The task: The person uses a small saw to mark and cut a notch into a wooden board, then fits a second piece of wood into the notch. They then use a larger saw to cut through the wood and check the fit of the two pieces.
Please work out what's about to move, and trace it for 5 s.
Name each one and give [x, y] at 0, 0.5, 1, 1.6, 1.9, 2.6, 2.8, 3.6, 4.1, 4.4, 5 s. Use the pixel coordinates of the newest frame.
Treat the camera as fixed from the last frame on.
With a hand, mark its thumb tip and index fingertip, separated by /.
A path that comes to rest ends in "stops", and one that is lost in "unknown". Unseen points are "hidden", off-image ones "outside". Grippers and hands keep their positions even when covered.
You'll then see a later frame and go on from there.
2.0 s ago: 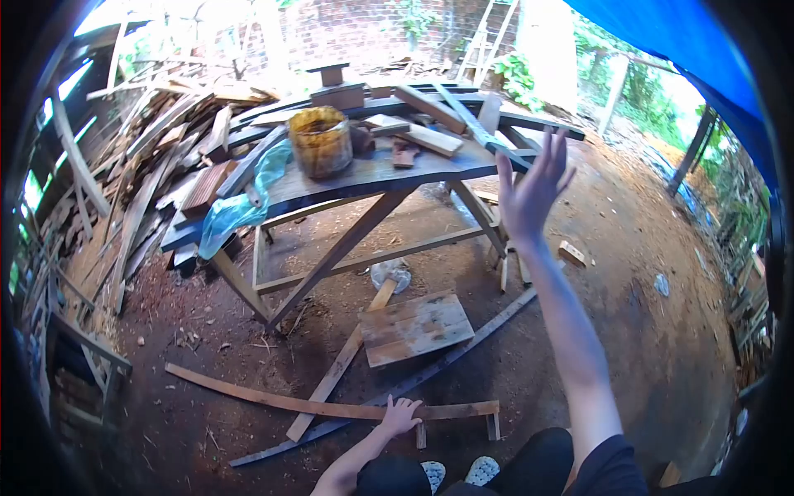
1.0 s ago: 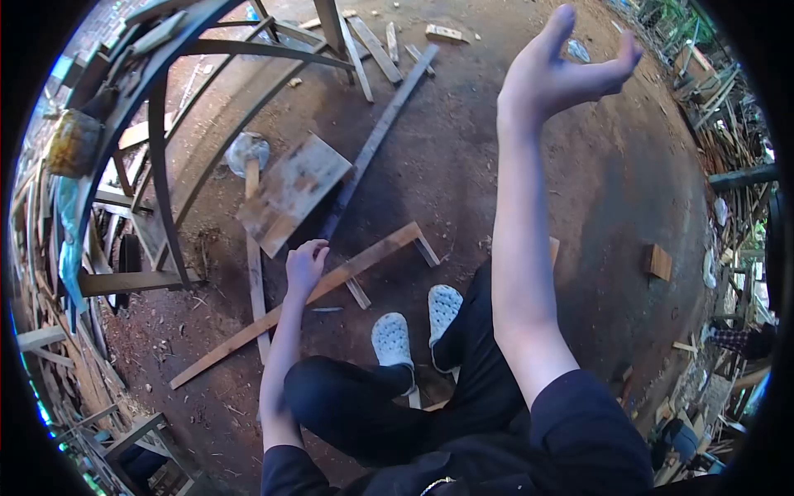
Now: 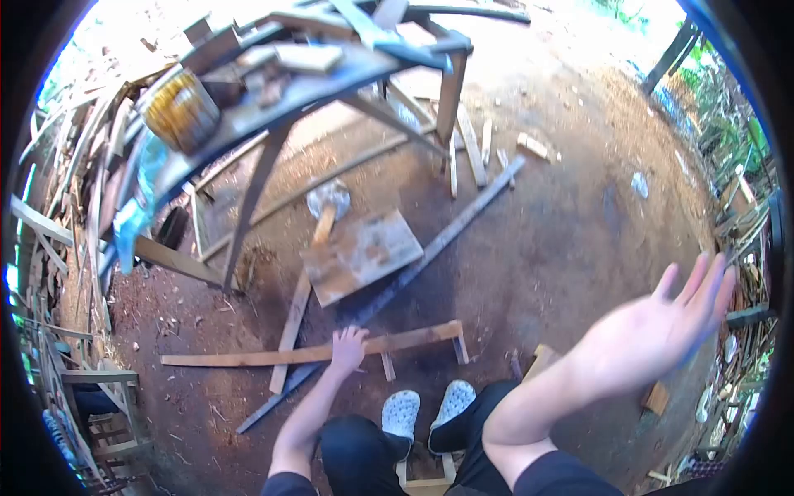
long narrow wooden board: [325, 353] [325, 353] [325, 353] [325, 353] [325, 353] [325, 353] [325, 353] [325, 353] [325, 353] [364, 350] [350, 350]
small hacksaw blade with cloth-wrapped grip: hidden hidden [349, 16] [349, 16] [349, 16] [362, 3] [374, 7] [568, 128] [492, 292] [475, 312] [472, 310]
left hand: [365, 345]/[365, 328] [290, 379]/[282, 377] [336, 81]/[322, 48] [335, 104]/[327, 67] [334, 103]/[330, 66] [333, 98]/[329, 62] [335, 101]/[328, 60] [334, 71]/[312, 45] [358, 309]/[356, 290] [375, 357]/[371, 337] [374, 356]/[375, 338]
right hand: [717, 299]/[729, 268] [467, 49]/[483, 50] [354, 44]/[405, 31] [352, 47]/[404, 25] outside outside outside [526, 153]/[530, 160] [469, 314]/[474, 314] [457, 329]/[461, 328] [457, 329]/[462, 327]

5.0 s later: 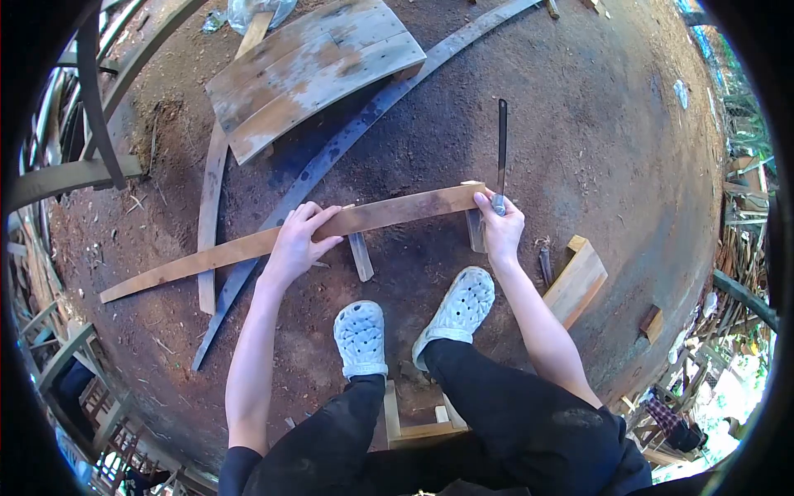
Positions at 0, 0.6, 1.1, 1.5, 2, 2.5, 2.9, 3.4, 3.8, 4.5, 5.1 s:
long narrow wooden board: [298, 232] [334, 230] [328, 237] [323, 239] [311, 245] [309, 245] [298, 256] [275, 268] [255, 279] [273, 262] [275, 261]
small hacksaw blade with cloth-wrapped grip: [501, 167] [492, 166] [489, 166] [490, 165] [491, 162] [491, 162] [493, 161] [535, 111] [357, 222] [348, 249] [350, 246]
left hand: [336, 241]/[336, 209] [335, 243]/[336, 209] [335, 244]/[337, 210] [336, 244]/[340, 207] [348, 247]/[350, 202] [345, 243]/[340, 208] [346, 243]/[340, 211] [335, 236]/[324, 212] [333, 229]/[320, 217] stops
right hand: [477, 194]/[481, 191] [475, 195]/[481, 190] [476, 194]/[483, 190] [476, 194]/[482, 190] [477, 194]/[483, 191] [477, 194]/[483, 191] [477, 194]/[483, 194] [526, 178]/[524, 168] [357, 266]/[365, 241] [351, 281]/[359, 278] [351, 277]/[360, 275]

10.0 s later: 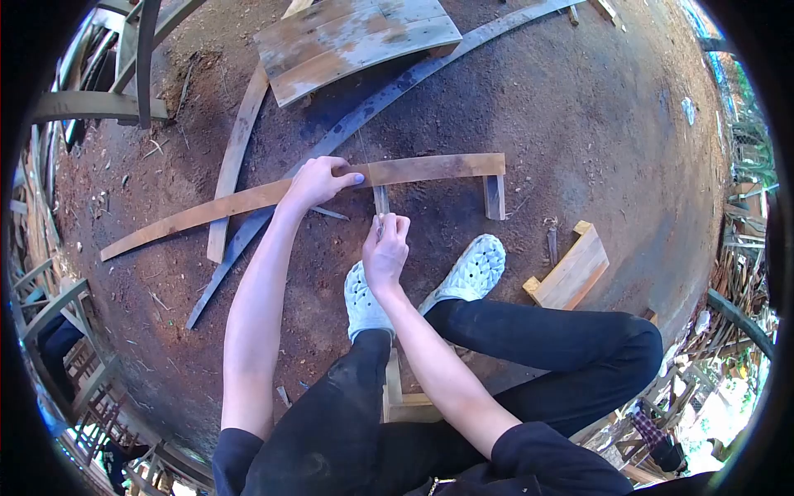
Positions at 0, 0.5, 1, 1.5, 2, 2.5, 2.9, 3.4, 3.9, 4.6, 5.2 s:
long narrow wooden board: [310, 185] [312, 184] [311, 184] [310, 184] [308, 185] [308, 185] [309, 185] [307, 185] [308, 185] [417, 138] hidden
small hacksaw blade with cloth-wrapped grip: [373, 191] [371, 204] [374, 209] [375, 209] [374, 205] [373, 197] [376, 215] [375, 211] [439, 170] [551, 67] hidden
left hand: [360, 177]/[347, 171] [359, 178]/[346, 171] [360, 178]/[347, 172] [360, 179]/[347, 173] [360, 178]/[345, 171] [361, 178]/[345, 171] [360, 179]/[348, 172] [360, 178]/[345, 172] [361, 178]/[345, 172] [463, 126]/[444, 123] unknown
right hand: [376, 220]/[381, 220] [371, 234]/[375, 234] [377, 235]/[382, 235] [377, 236]/[382, 236] [374, 231]/[379, 230] [373, 225]/[376, 225] [380, 241]/[383, 242] [378, 238]/[382, 239] [416, 186]/[425, 190] [501, 96]/[530, 94] unknown

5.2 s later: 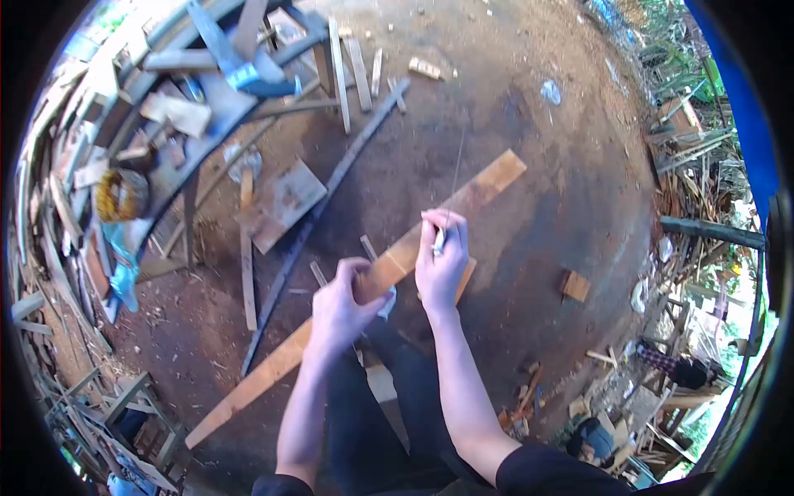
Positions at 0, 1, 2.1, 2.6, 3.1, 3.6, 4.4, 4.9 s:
long narrow wooden board: [354, 295] [252, 135] [193, 137] [222, 122] [310, 48] [344, 42] [334, 61] [328, 56]
small hacksaw blade with cloth-wrapped grip: [450, 205] outside [223, 77] [219, 41] stops
large pruning saw with black handle: [226, 56] [226, 56] [226, 56] [207, 27] outside outside outside outside
left hand: [392, 296]/[364, 263] [262, 58]/[235, 53] [184, 42]/[159, 60] [208, 23]/[180, 41] outside outside outside outside
right hand: [429, 222]/[430, 217] outside [247, 83]/[246, 43] [247, 17]/outside outside outside outside outside

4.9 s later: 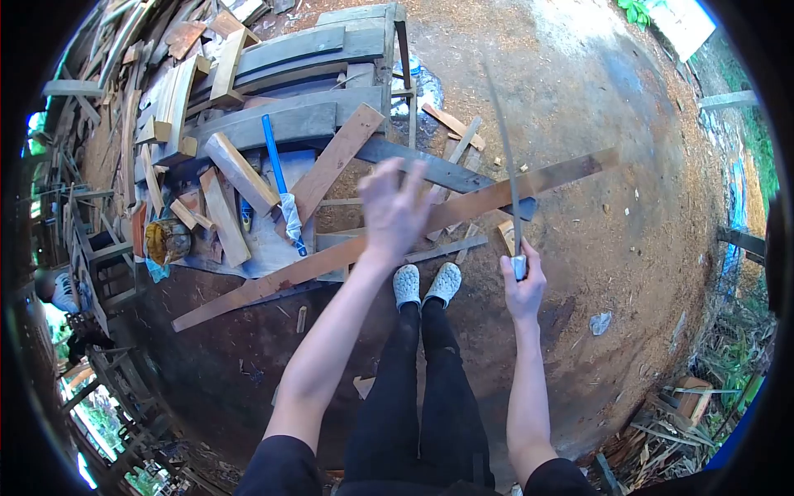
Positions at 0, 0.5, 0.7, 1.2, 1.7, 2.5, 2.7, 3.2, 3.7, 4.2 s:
long narrow wooden board: [391, 236] [391, 236] [391, 236] [391, 236] [391, 236] [391, 236] [391, 236] [391, 236] [425, 227] [409, 244]
large pruning saw with black handle: [514, 198] [518, 191] [519, 189] [517, 190] [511, 190] [510, 196] [510, 196] [509, 193] [375, 88] [279, 98]
short flat wooden board: [331, 164] [327, 154] [323, 153] [373, 158] [394, 201] [398, 202] [400, 202] [401, 203] [431, 190] [409, 206]
left hand: [431, 194]/[422, 164] [309, 182]/[307, 167] [308, 179]/[305, 166] [349, 186]/[346, 168] [382, 226]/[382, 197] [386, 227]/[389, 197] [386, 227]/[391, 195] [385, 231]/[392, 194] [379, 222]/[388, 194] [384, 235]/[398, 205]
right hand: [505, 258]/[523, 241] [507, 253]/[521, 237] [505, 253]/[521, 237] [503, 254]/[519, 238] [496, 254]/[517, 238] [493, 253]/[516, 237] [492, 252]/[515, 236] [488, 251]/[521, 238] [348, 145]/[401, 109] [276, 144]/[299, 113]

